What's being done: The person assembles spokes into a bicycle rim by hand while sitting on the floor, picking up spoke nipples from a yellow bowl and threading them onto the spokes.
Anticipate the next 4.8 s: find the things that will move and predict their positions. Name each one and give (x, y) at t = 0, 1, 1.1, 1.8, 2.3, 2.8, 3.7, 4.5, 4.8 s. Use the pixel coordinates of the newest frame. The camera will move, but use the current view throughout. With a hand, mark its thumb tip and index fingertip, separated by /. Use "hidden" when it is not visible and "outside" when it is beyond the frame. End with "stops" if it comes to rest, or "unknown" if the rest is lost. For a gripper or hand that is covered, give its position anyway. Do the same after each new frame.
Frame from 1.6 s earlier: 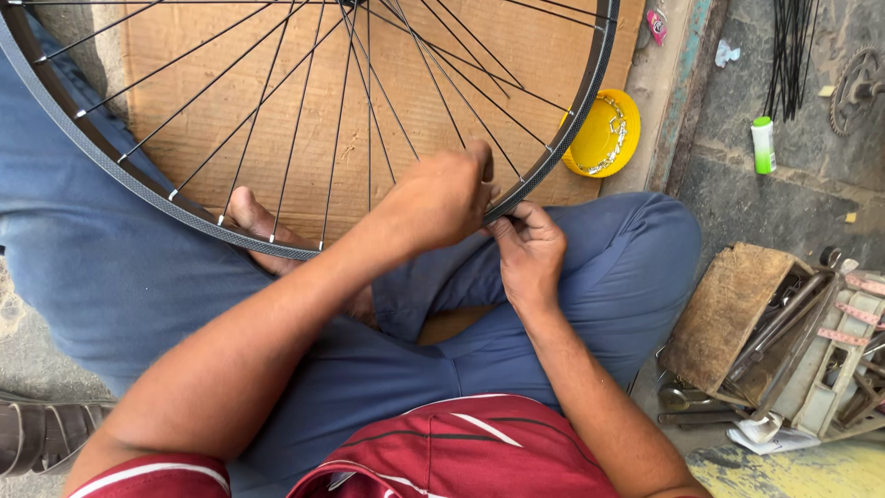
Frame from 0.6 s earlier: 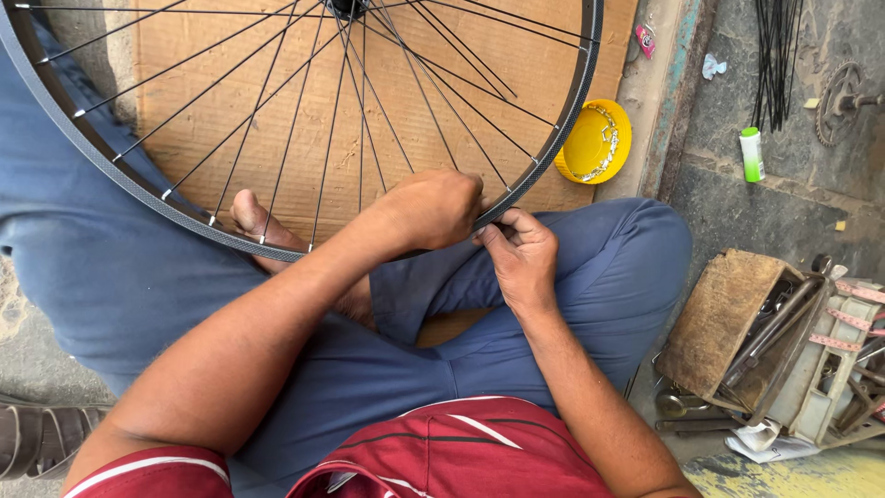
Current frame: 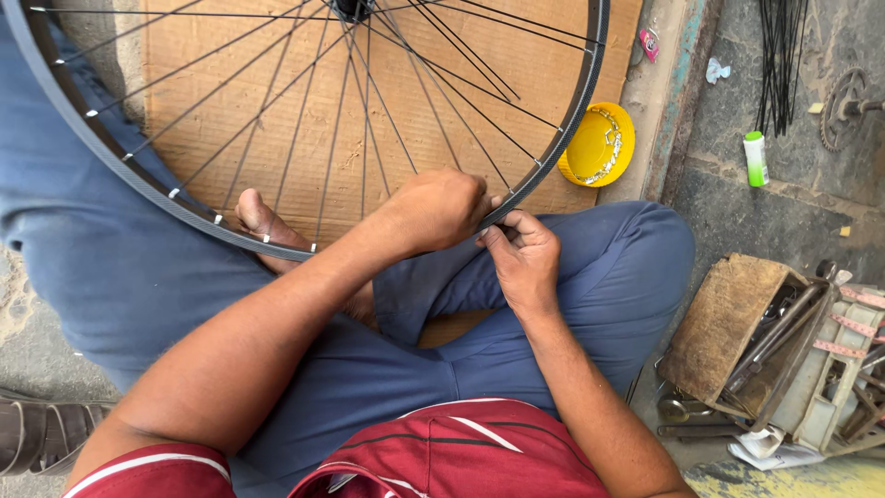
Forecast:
black spoked bicycle wheel: (335, 75) (328, 72) (329, 77) (326, 81) (315, 78) (322, 71) (325, 63) (329, 66) (345, 72)
yellow plastic bowl: (597, 144) (597, 144) (597, 144) (597, 144) (597, 144) (597, 144) (597, 144) (597, 144) (615, 146)
left hand: (491, 206)/(467, 208) (479, 210)/(460, 209) (469, 217)/(455, 214) (457, 140)/(431, 151) (408, 73)/(427, 71) (401, 79)/(419, 68) (410, 74)/(420, 74) (473, 105)/(481, 93) (474, 131)/(475, 131)
right hand: (485, 227)/(485, 211) (520, 219)/(528, 210) (550, 197)/(559, 174) (439, 260)/(434, 230) (495, 171)/(497, 172) (452, 101)/(454, 113) (543, 13)/(547, 7) (480, 279)/(465, 255) (634, 159)/(640, 145)

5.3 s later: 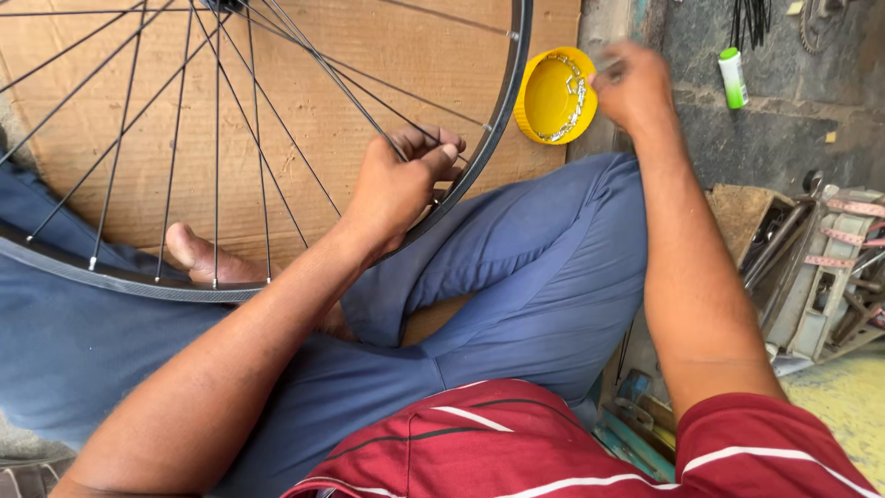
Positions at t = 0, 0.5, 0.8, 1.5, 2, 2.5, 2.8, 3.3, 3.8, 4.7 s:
black spoked bicycle wheel: (242, 97) (234, 108) (236, 108) (233, 108) (227, 110) (227, 107) (227, 107) (237, 123) stops
yellow plastic bowl: (556, 95) (535, 94) stops
silver spoke nipple: hidden hidden hidden hidden (480, 178) (480, 182) (482, 181) (478, 182) (467, 192) (471, 188)
left hand: (451, 149)/(457, 149) (435, 153)/(440, 143) (439, 154)/(438, 145) (452, 162)/(443, 151) (449, 162)/(440, 152) (446, 162)/(437, 148) (447, 160)/(439, 148) (447, 161)/(438, 148) (439, 166)/(430, 148) (438, 166)/(430, 152)
right hand: (596, 79)/(600, 58) (565, 85)/(561, 70) (550, 87)/(547, 78) (502, 188)/(501, 174) (480, 174)/(491, 167) (484, 175)/(498, 171) (487, 176)/(504, 170) (478, 175)/(494, 161) (467, 185)/(483, 174) (473, 183)/(489, 170)

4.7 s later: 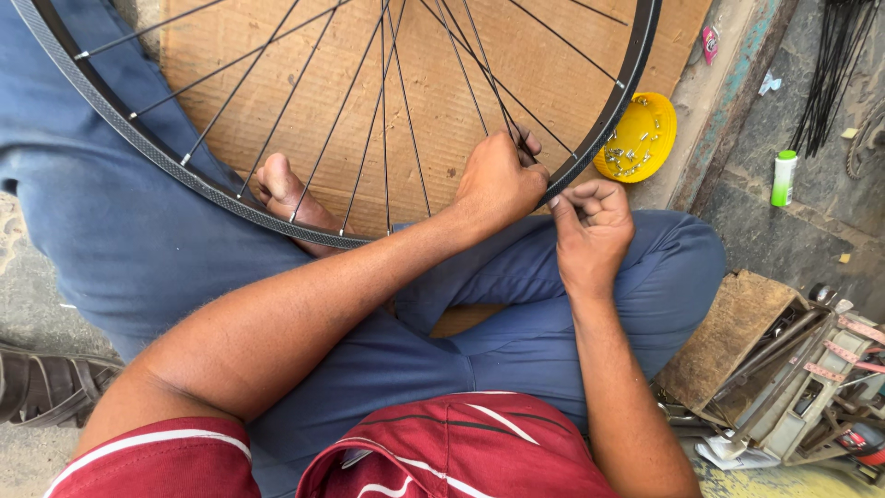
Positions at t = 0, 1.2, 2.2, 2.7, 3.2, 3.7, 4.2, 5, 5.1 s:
black spoked bicycle wheel: (362, 69) (366, 68) (366, 62) (369, 51) (367, 29) outside outside (377, 8) (367, 21)
left hand: (533, 171)/(527, 155) (539, 171)/(533, 154) (542, 173)/(531, 157) (552, 174)/(530, 154) (551, 170)/(522, 150) (552, 166)/(522, 149) (549, 164)/(525, 136) (557, 172)/(524, 144) (555, 171)/(532, 143)
right hand: (555, 197)/(577, 190) (561, 195)/(583, 191) (559, 193)/(585, 185) (579, 196)/(593, 186) (620, 126)/(628, 120) (627, 126)/(635, 124) (540, 209)/(545, 204) (494, 262)/(486, 260) (495, 261)/(487, 259)

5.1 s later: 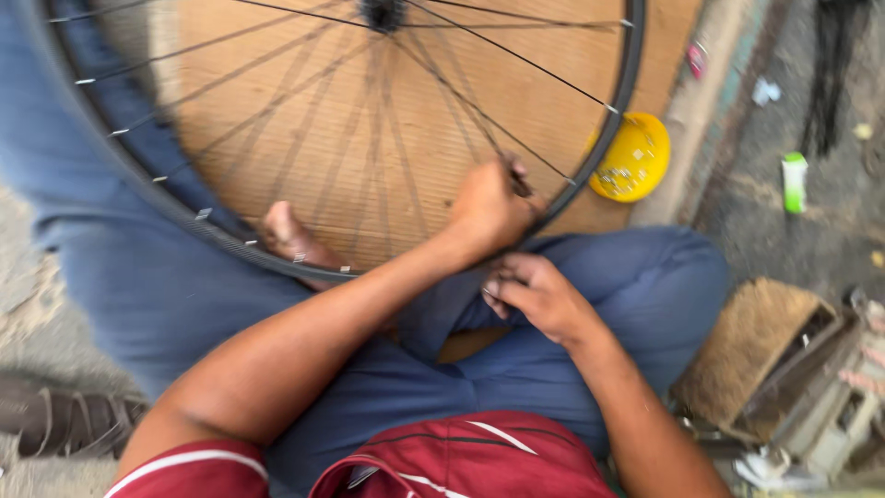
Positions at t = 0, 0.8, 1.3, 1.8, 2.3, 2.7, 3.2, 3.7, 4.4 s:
black spoked bicycle wheel: (359, 80) (378, 88) (372, 93) (382, 101) (375, 109) (367, 109) (371, 112) (373, 102) (371, 99)
silver spoke nipple: hidden (553, 229) (542, 235) (531, 240) (497, 236) (507, 227) (524, 212) stops
left hand: (542, 198)/(519, 173) (554, 204)/(531, 204) (529, 192)/(523, 179) (538, 189)/(529, 167) (506, 175)/(502, 149) (507, 174)/(502, 147) stops
right hand: (493, 286)/(486, 284) (559, 224)/(546, 213) (553, 246)/(553, 229) (547, 235)/(551, 225) (508, 239)/(522, 230) (518, 227)/(517, 220) (526, 209)/(540, 203) stops

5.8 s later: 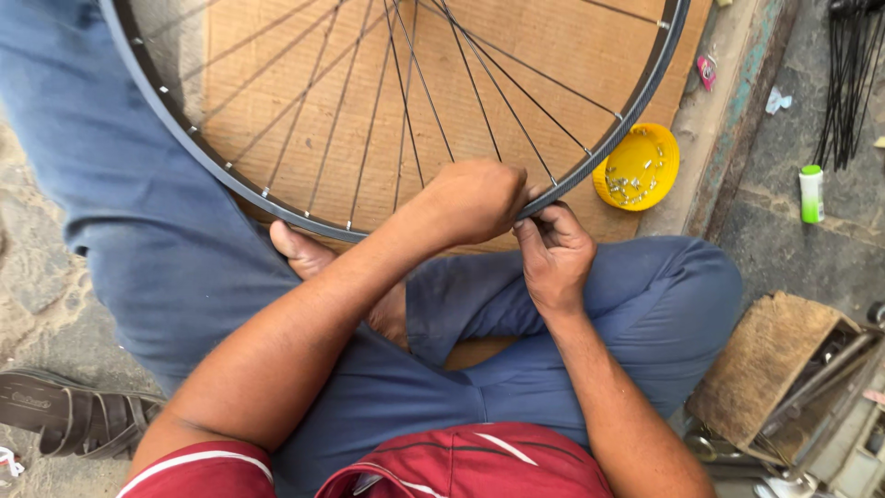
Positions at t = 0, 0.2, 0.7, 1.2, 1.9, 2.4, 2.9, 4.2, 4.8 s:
black spoked bicycle wheel: (398, 69) (395, 61) (372, 40) (367, 30) (361, 33) (386, 21) (383, 41) (377, 79) outside
left hand: (520, 194)/(498, 195) (525, 192)/(496, 199) (524, 198)/(492, 208) (504, 208)/(478, 216) (461, 77)/(458, 97) (508, 106)/(512, 114) (525, 186)/(520, 189) (530, 187)/(518, 167) (491, 145)/(456, 107)
right hand: (520, 218)/(523, 206) (517, 219)/(520, 211) (593, 199)/(599, 192) (565, 188)/(561, 140) (496, 158)/(513, 153) (541, 200)/(541, 193) (630, 166)/(627, 156) (552, 221)/(565, 216) (497, 165)/(508, 151)

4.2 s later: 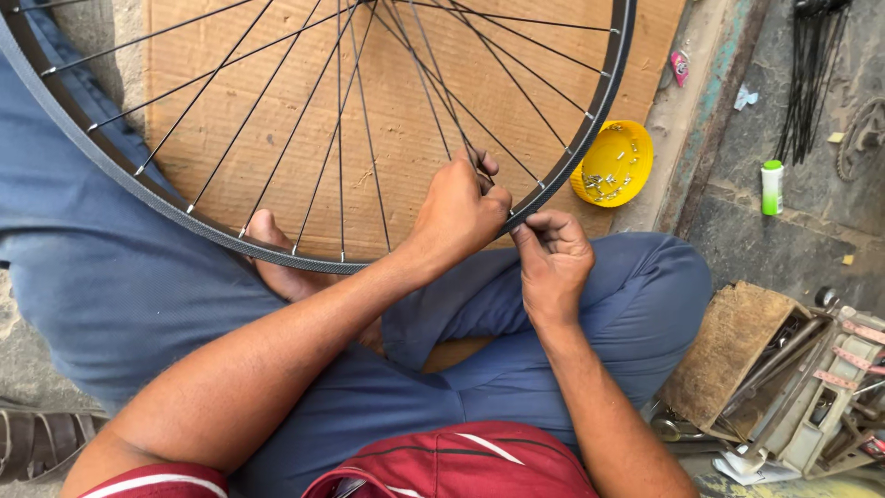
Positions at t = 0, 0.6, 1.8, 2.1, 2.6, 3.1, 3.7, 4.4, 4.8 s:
black spoked bicycle wheel: (335, 80) outside outside outside outside outside outside outside outside
left hand: (496, 192)/(484, 171) (456, 148)/(419, 109) outside (249, 33)/outside (534, 143)/(506, 104) (537, 151)/(507, 120) (513, 161)/(475, 166) (517, 152)/(504, 134) (520, 151)/(508, 136)
right hand: (519, 224)/(531, 219) (463, 168)/(473, 154) (182, 135)/(190, 117) (131, 164)/(139, 144) (530, 137)/(534, 130) (544, 167)/(547, 158) (589, 149)/(592, 139) (617, 131)/(613, 121) (522, 197)/(530, 192)

